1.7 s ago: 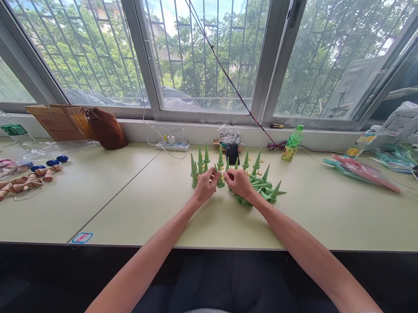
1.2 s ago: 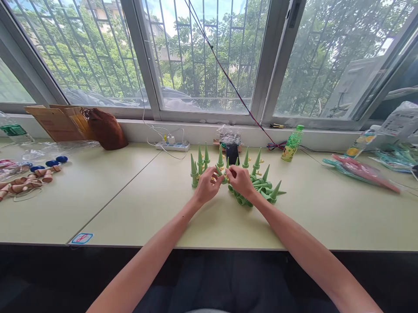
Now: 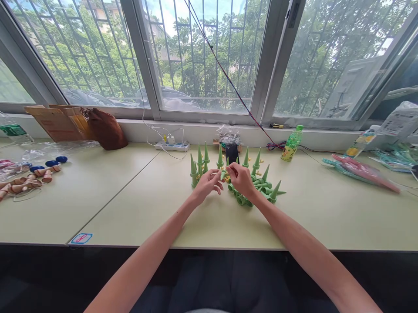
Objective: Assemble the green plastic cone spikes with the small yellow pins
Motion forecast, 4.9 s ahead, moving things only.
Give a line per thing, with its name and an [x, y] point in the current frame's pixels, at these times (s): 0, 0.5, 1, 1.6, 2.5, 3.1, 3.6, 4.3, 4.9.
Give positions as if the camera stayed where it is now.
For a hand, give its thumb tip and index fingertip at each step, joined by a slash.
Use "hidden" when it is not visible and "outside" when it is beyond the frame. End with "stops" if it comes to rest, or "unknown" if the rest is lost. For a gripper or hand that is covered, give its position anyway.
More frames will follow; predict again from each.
left hand: [223, 172]/[223, 173] [226, 179]/[222, 171] [227, 180]/[220, 172] [228, 182]/[221, 173] [216, 167]/[221, 182] [224, 173]/[223, 183] [227, 181]/[222, 182] [219, 170]/[220, 181] [222, 172]/[224, 188]

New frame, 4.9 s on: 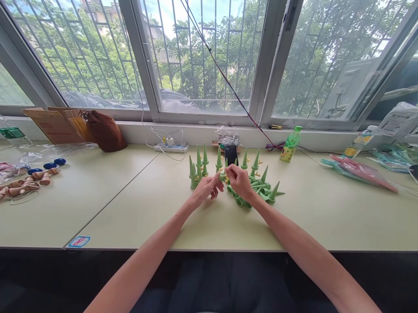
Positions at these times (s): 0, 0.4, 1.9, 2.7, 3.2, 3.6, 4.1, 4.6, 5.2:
left hand: [221, 173]/[224, 189] [226, 179]/[221, 186] [225, 180]/[222, 177] [216, 169]/[228, 189] [218, 170]/[227, 189] [218, 171]/[224, 186] [219, 173]/[221, 185] [222, 176]/[222, 187] [227, 182]/[221, 189]

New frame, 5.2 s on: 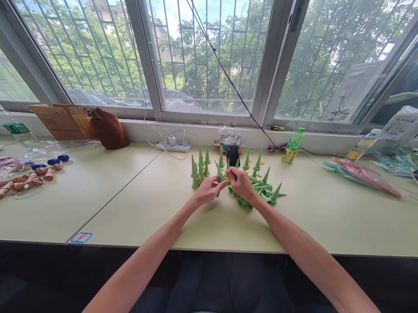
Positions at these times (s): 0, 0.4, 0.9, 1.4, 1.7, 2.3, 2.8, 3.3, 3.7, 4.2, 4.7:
left hand: [229, 182]/[222, 189] [226, 183]/[220, 187] [226, 182]/[223, 182] [218, 170]/[224, 191] [219, 172]/[227, 189] [224, 175]/[226, 186] [228, 183]/[222, 185] [228, 183]/[223, 180] [223, 180]/[226, 177] [219, 172]/[218, 179] [223, 172]/[224, 183]

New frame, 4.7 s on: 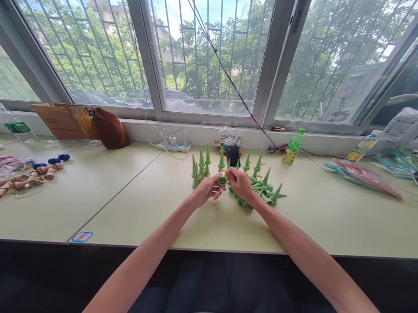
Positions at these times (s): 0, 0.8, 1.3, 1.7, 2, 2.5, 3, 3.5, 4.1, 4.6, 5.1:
left hand: [223, 172]/[224, 184] [229, 182]/[225, 182] [218, 169]/[219, 177] [220, 170]/[227, 192] [221, 171]/[228, 189] [227, 178]/[229, 188] [230, 186]/[224, 186] [227, 183]/[223, 182] [224, 181]/[224, 176] [221, 171]/[226, 190] [227, 178]/[226, 186]

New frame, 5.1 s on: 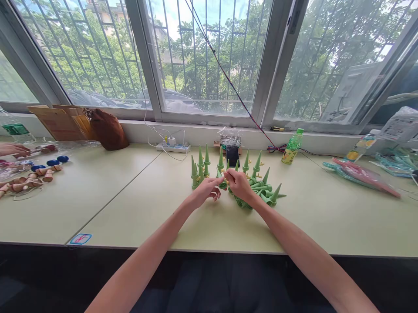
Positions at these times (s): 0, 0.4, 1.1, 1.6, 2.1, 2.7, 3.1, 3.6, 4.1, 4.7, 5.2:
left hand: [226, 179]/[225, 186] [228, 184]/[223, 188] [221, 172]/[220, 186] [224, 174]/[226, 187] [229, 184]/[222, 185] [227, 182]/[224, 178] [225, 178]/[221, 182] [218, 170]/[227, 188] [223, 174]/[226, 183] [229, 186]/[223, 185] [226, 183]/[223, 175]

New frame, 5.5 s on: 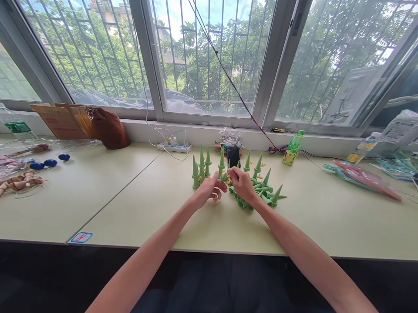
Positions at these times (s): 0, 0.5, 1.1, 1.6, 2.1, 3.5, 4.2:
left hand: [222, 172]/[226, 190] [227, 179]/[223, 187] [229, 183]/[224, 181] [228, 183]/[222, 179] [222, 173]/[227, 189] [227, 177]/[224, 175] [224, 174]/[227, 192]

